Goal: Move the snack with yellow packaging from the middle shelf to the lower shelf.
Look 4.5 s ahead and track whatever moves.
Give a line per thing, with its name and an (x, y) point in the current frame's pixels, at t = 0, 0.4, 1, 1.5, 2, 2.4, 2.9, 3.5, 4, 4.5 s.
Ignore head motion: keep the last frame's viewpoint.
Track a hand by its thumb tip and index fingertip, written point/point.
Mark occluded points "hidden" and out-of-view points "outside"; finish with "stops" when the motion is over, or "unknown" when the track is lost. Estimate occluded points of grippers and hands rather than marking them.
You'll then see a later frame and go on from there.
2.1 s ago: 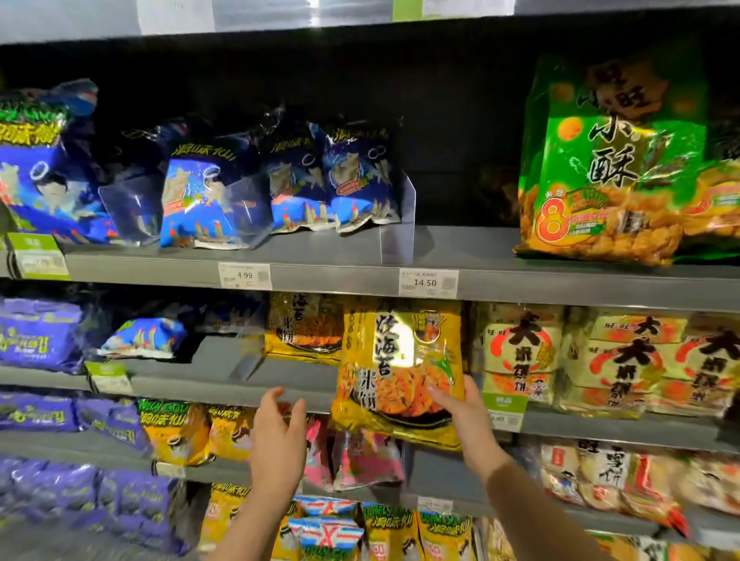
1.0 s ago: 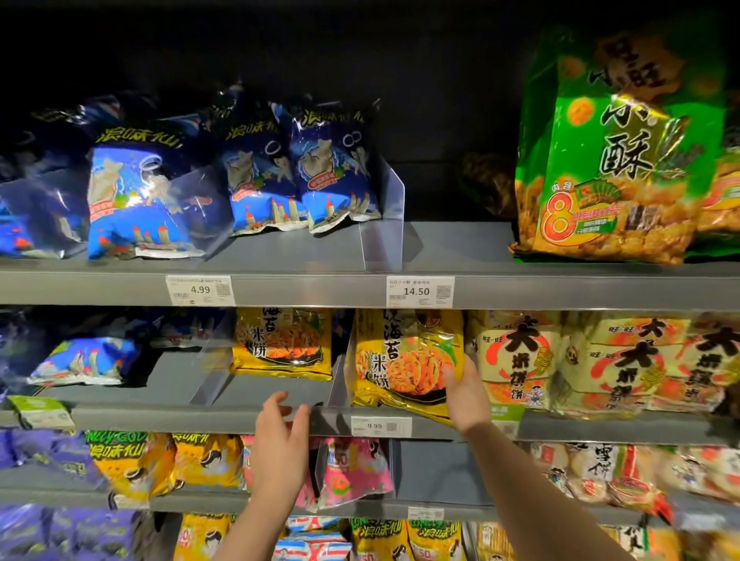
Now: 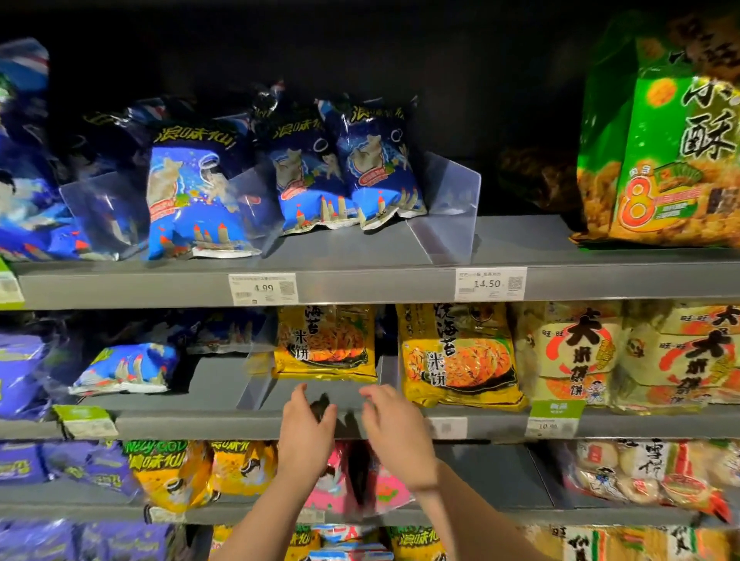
yellow seaweed rice cracker bag: (326, 340) (324, 345) (316, 351) (400, 373) (480, 375) (454, 357) (462, 364) (458, 350) stops
left hand: (333, 402)/(303, 383) (314, 403)/(289, 375) (301, 393)/(273, 367) (361, 432)/(319, 406) (443, 450)/(407, 425) (461, 417)/(446, 394) (468, 422)/(444, 382) (459, 401)/(436, 364) (459, 424)/(444, 381) (455, 412)/(442, 361)
right hand: (366, 397)/(359, 379) (332, 377)/(378, 353) (337, 381)/(352, 367) (434, 413)/(443, 378) (515, 419)/(526, 384) (488, 383)/(518, 365) (472, 451)/(473, 417) (458, 398)/(460, 372) (485, 448)/(489, 424) (476, 413)/(487, 384)

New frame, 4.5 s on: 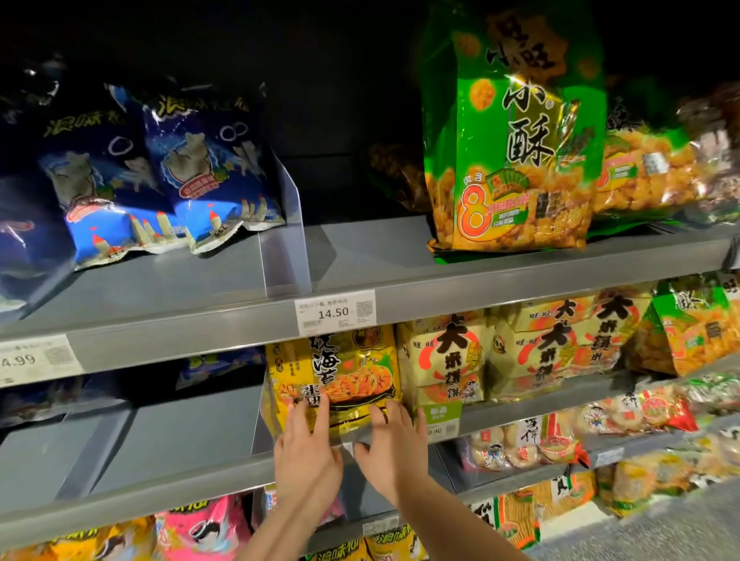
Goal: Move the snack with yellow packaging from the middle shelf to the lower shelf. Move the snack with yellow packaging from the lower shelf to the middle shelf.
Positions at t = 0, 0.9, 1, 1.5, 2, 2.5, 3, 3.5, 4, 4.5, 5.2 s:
pale yellow rice cracker pack with red circle: hidden hidden hidden (447, 442) (447, 442) (447, 442) (447, 442) (435, 448) (505, 492) outside outside
left hand: (334, 442)/(318, 386) (468, 543)/(420, 490) outside/(439, 512) outside (498, 541)/outside (401, 443)/(389, 448) (398, 434)/(393, 446) (400, 441)/(388, 452) (428, 483)/(428, 503) outside (662, 424)/(666, 445)
right hand: (358, 436)/(371, 399) (501, 525)/(484, 477) (525, 543)/(504, 492) outside (555, 529)/(552, 541) (423, 446)/(432, 435) (420, 432)/(429, 428) (419, 436)/(430, 436) (473, 474)/(492, 475) outside outside/(693, 413)

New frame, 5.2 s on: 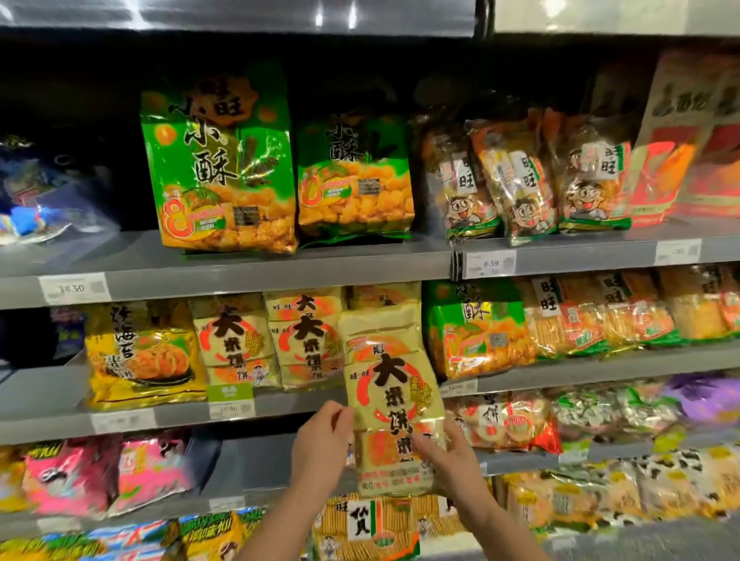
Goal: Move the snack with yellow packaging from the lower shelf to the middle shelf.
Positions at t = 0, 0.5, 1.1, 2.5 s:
pale yellow rice cracker pack with red circle: (391, 400) (396, 334) (385, 316) (385, 324)
left hand: (347, 405)/(350, 424) (358, 366)/(360, 383) (371, 370)/(376, 368) (373, 393)/(369, 370)
right hand: (407, 433)/(425, 408) (407, 365)/(428, 353) (395, 344)/(409, 336) (403, 354)/(413, 374)

